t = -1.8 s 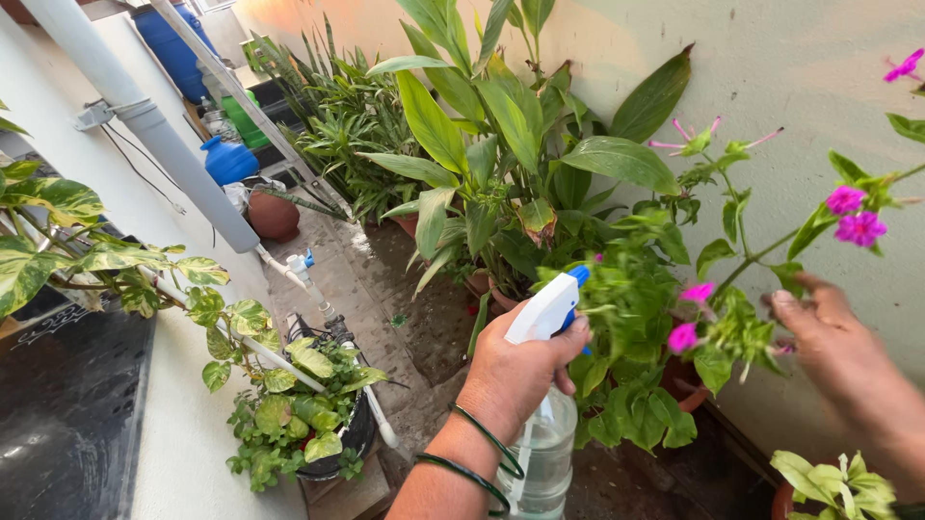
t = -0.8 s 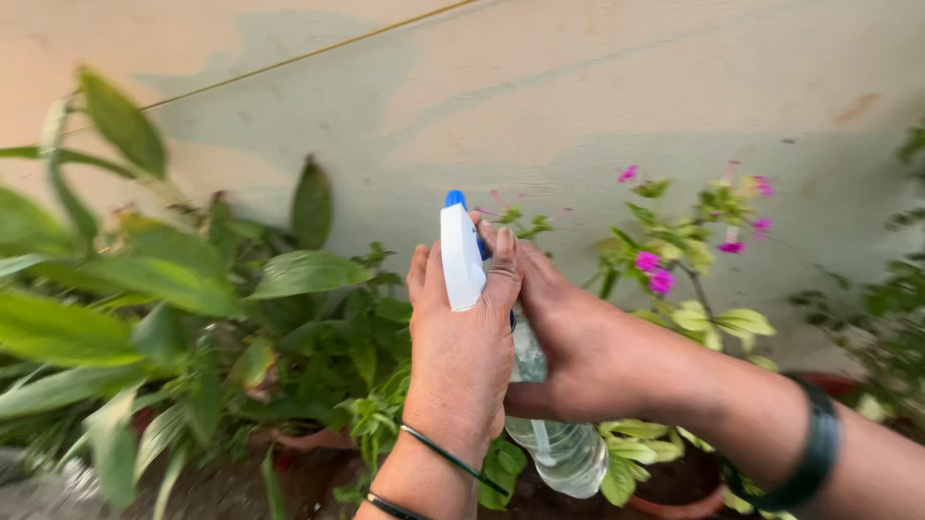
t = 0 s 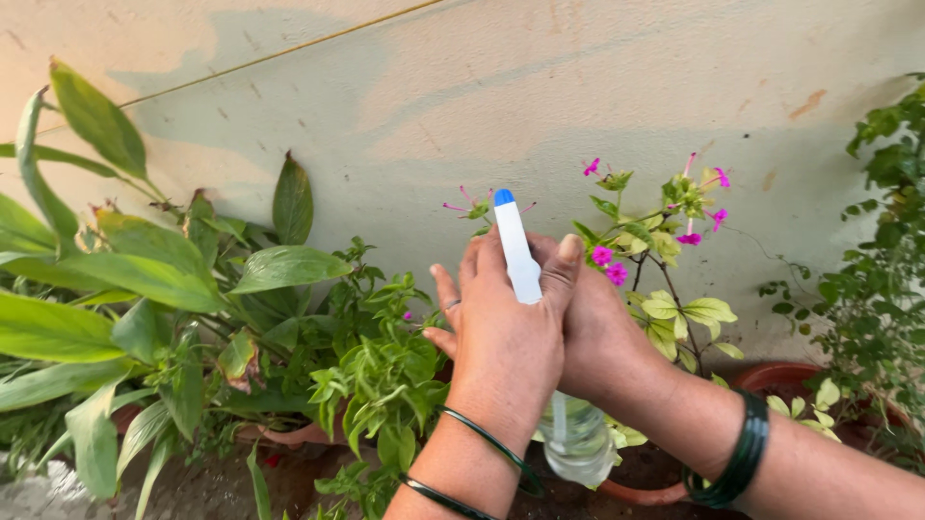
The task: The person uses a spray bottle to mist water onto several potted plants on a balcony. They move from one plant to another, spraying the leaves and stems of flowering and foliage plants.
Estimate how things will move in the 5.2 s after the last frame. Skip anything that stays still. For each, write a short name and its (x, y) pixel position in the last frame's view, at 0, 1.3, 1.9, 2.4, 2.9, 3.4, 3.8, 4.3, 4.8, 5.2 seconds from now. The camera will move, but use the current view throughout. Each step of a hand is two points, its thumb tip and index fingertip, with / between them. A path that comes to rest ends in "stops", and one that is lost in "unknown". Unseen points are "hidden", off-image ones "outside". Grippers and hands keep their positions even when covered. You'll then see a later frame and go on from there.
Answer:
clear spray bottle with white and blue trigger head: (556, 368) (548, 415) (434, 497) (381, 518) (401, 485) (434, 453) (432, 449) (406, 453) (411, 470) (413, 481)
left hand: (578, 248)/(522, 239) (265, 406)/(284, 405) (308, 504)/(325, 507) outside (284, 466)/(316, 432) (377, 428)/(327, 406) (365, 427)/(331, 402) (324, 435)/(300, 423) (318, 440)/(294, 435) (320, 440)/(292, 450)
right hand: (478, 335)/(492, 263) (528, 430)/(504, 404) (443, 519)/(422, 491) outside/(352, 508) (397, 497)/(391, 474) (417, 454)/(407, 435) (414, 450)/(407, 434) (379, 449)/(368, 436) (385, 469)/(376, 454) (398, 481)/(387, 471)

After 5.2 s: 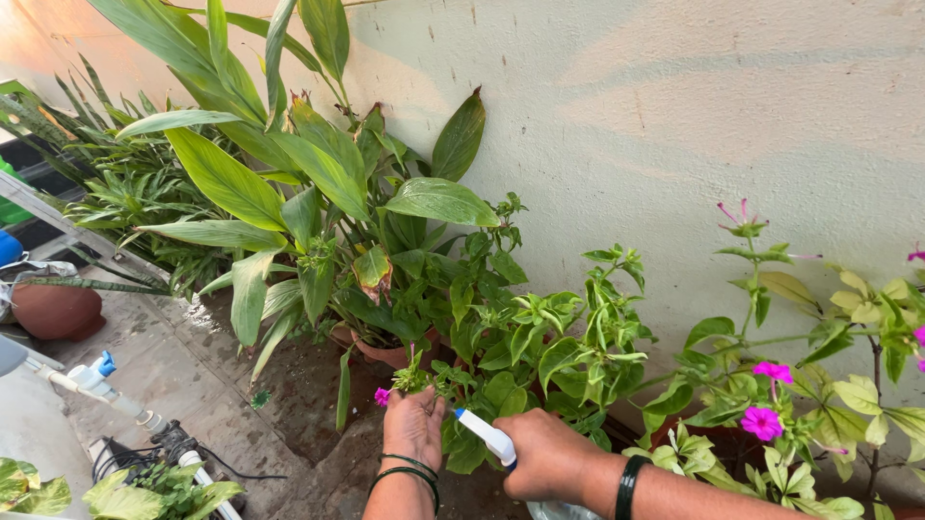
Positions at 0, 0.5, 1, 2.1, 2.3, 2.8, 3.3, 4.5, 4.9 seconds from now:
clear spray bottle with white and blue trigger head: (528, 484) (521, 488) (521, 487) (550, 492) (552, 493) (553, 497) (554, 503) (545, 471) (487, 454)
left hand: (432, 391)/(399, 386) (427, 407)/(398, 396) (412, 421)/(385, 414) (414, 437)/(402, 418) (419, 439)/(405, 420) (419, 444)/(406, 424) (418, 445)/(407, 431) (525, 514)/(469, 428) (533, 461)/(476, 358)
right hand: (513, 476)/(502, 459) (506, 481)/(496, 456) (507, 483)/(500, 464) (540, 491)/(527, 467) (541, 488)/(532, 470) (543, 492)/(538, 478) (550, 504)/(539, 495) (502, 439)/(513, 413) (428, 401)/(452, 383)

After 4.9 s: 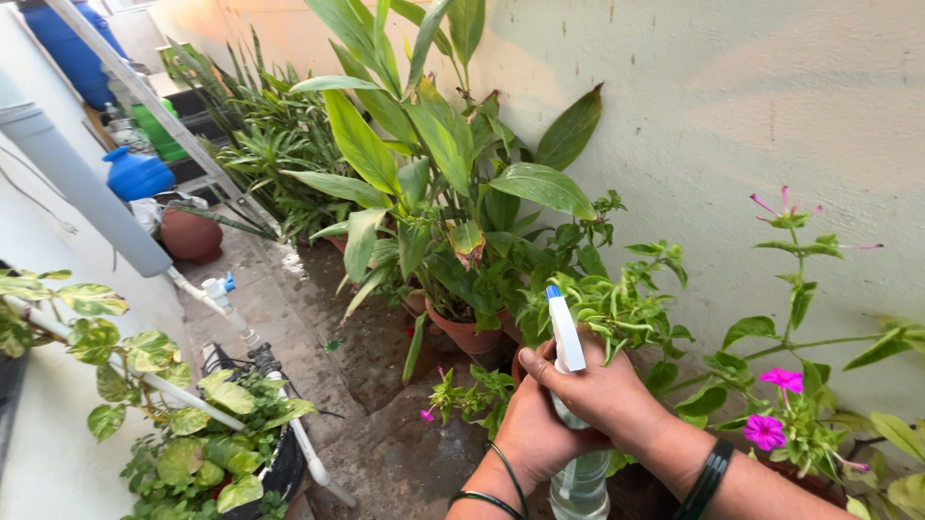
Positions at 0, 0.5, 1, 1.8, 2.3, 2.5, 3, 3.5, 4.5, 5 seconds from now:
clear spray bottle with white and blue trigger head: (575, 422) (546, 435) (540, 440) (576, 432) (562, 424) (547, 418) (496, 410) (458, 405) (453, 324) (461, 280)
left hand: (625, 438)/(577, 333) (552, 366)/(517, 329) (576, 403)/(552, 344) (608, 410)/(592, 364) (584, 392)/(568, 365) (567, 382)/(550, 359) (514, 378)/(500, 351) (475, 369)/(461, 332) (475, 290)/(470, 268) (482, 255)/(478, 235)
right hand: (528, 359)/(548, 351) (482, 367)/(506, 347) (603, 294)/(584, 254) (747, 210)/(682, 227) (697, 219)/(640, 235) (674, 224)/(621, 241) (617, 236)/(579, 253) (590, 165)/(530, 217) (567, 164)/(563, 160) (572, 172)/(575, 153)

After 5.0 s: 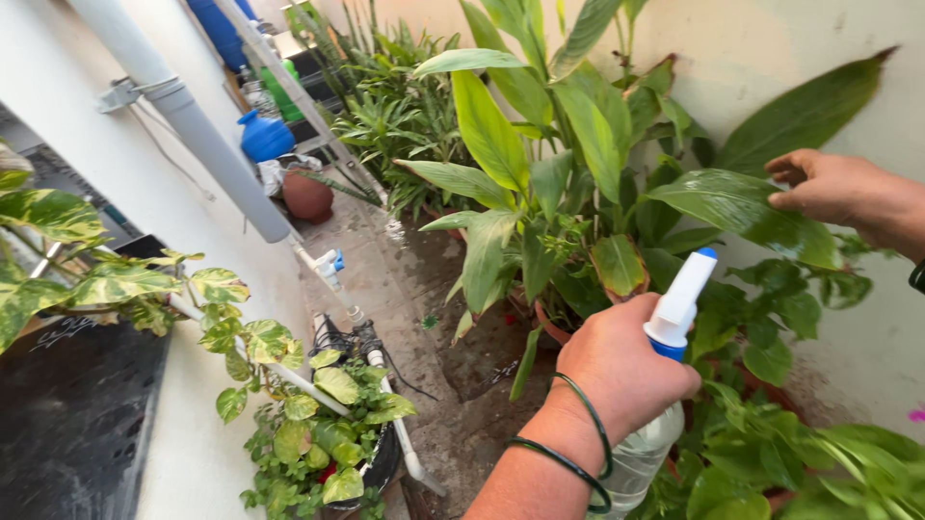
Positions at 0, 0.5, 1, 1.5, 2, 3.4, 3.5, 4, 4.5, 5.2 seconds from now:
clear spray bottle with white and blue trigger head: (646, 404) (632, 363) (613, 314) (603, 310) (597, 303) (595, 294) (595, 296) (560, 287) stops
left hand: (687, 380)/(672, 335) (672, 330)/(653, 298) (648, 277)/(630, 242) (636, 278)/(611, 254) (632, 269)/(614, 240) (629, 258)/(618, 226) (632, 261)/(621, 223) (588, 248)/(576, 222) (595, 249)/(585, 223) (588, 253)/(575, 226)
right hand: (771, 201)/(773, 170) (687, 169)/(685, 162) (632, 146)/(618, 130) (632, 142)/(619, 112) (632, 145)/(619, 131) (671, 228)/(657, 212) (682, 228)/(669, 209) (657, 376)/(589, 321) (652, 397)/(592, 351) (639, 338)/(581, 300)

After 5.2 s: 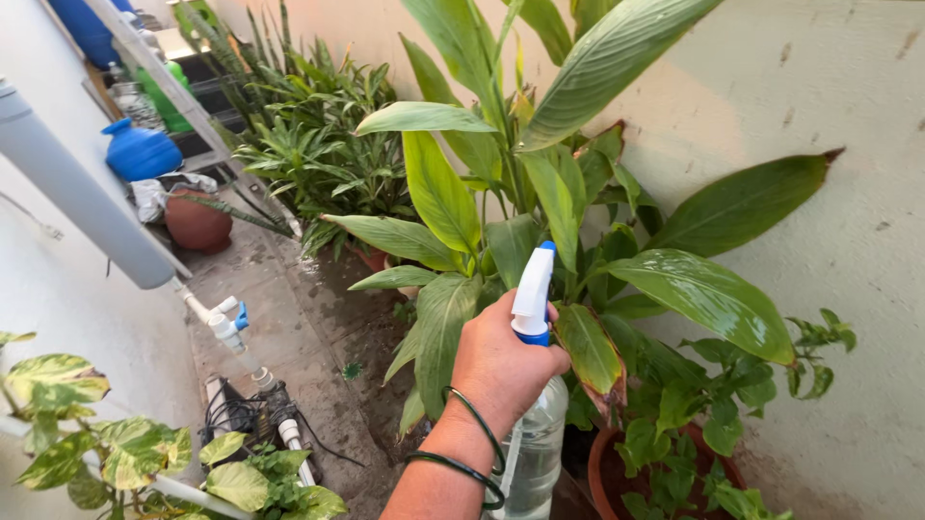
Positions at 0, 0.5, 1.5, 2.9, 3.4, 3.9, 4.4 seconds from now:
clear spray bottle with white and blue trigger head: (532, 396) (533, 398) (517, 346) (574, 363) (583, 372) (526, 378) (515, 385)
left hand: (565, 358)/(549, 324) (558, 366)/(549, 333) (553, 290)/(535, 246) (639, 305)/(605, 281) (632, 319)/(624, 275) (563, 323)/(545, 282) (544, 337)/(533, 301)
right hand: (629, 471)/(560, 417) (607, 468)/(537, 422) (580, 134)/(596, 114) (667, 128)/(654, 139) (640, 138)/(621, 165) (632, 158)/(613, 154) (659, 179)/(634, 173)

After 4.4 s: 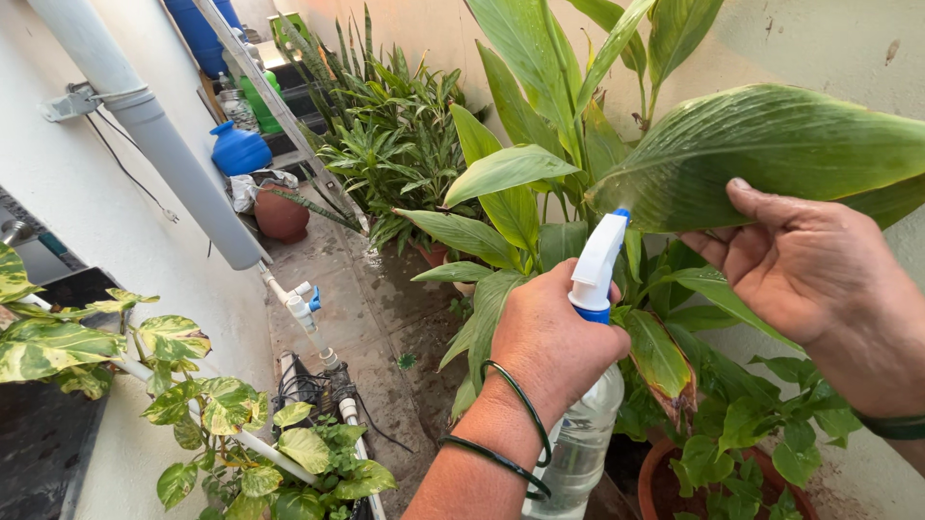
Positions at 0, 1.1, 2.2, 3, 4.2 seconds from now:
clear spray bottle with white and blue trigger head: (581, 383) (546, 375) (515, 407) (505, 444) (496, 483)
left hand: (614, 337)/(603, 301) (573, 322)/(557, 276) (544, 363)/(529, 317) (541, 399)/(531, 348) (529, 440)/(520, 399)
right hand: (747, 182)/(717, 175) (753, 174)/(717, 176) (546, 266)/(525, 235) (611, 266)/(582, 238) (637, 220)/(605, 202)

